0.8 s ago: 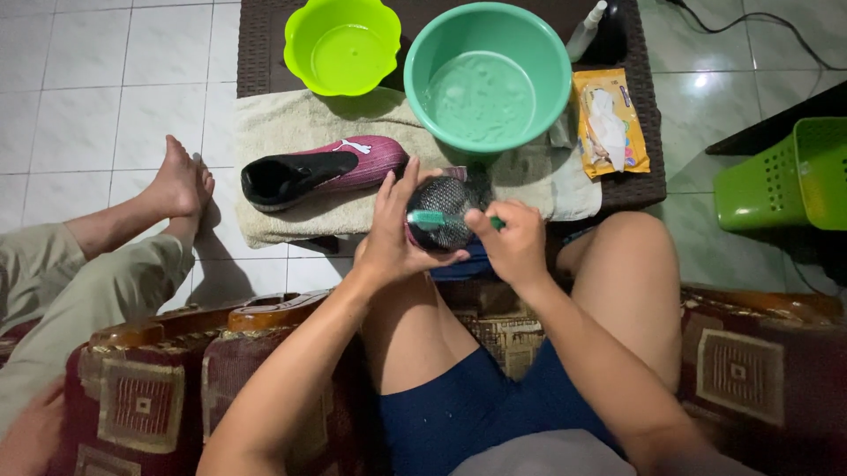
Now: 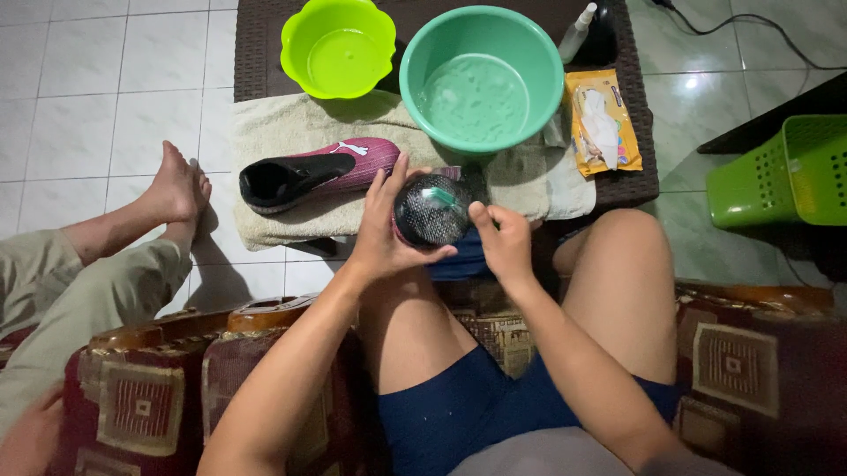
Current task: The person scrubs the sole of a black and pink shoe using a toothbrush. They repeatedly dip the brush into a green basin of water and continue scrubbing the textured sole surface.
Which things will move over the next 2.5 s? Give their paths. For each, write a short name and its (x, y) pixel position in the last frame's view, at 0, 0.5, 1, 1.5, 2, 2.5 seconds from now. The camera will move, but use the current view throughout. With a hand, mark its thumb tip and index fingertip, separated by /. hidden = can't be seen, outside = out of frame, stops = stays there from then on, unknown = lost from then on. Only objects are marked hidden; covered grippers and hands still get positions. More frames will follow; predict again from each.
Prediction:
green toothbrush: (466, 212) (500, 191) (497, 95) (476, 159) (482, 172) (481, 166)
left hand: (457, 255)/(402, 153) (454, 258)/(414, 159) (449, 251)/(414, 167) (458, 244)/(421, 159) stops
right hand: (478, 199)/(494, 241) (518, 187)/(520, 230) (513, 92)/(516, 94) (489, 151)/(507, 158) (487, 161)/(504, 191) (491, 156)/(504, 183)

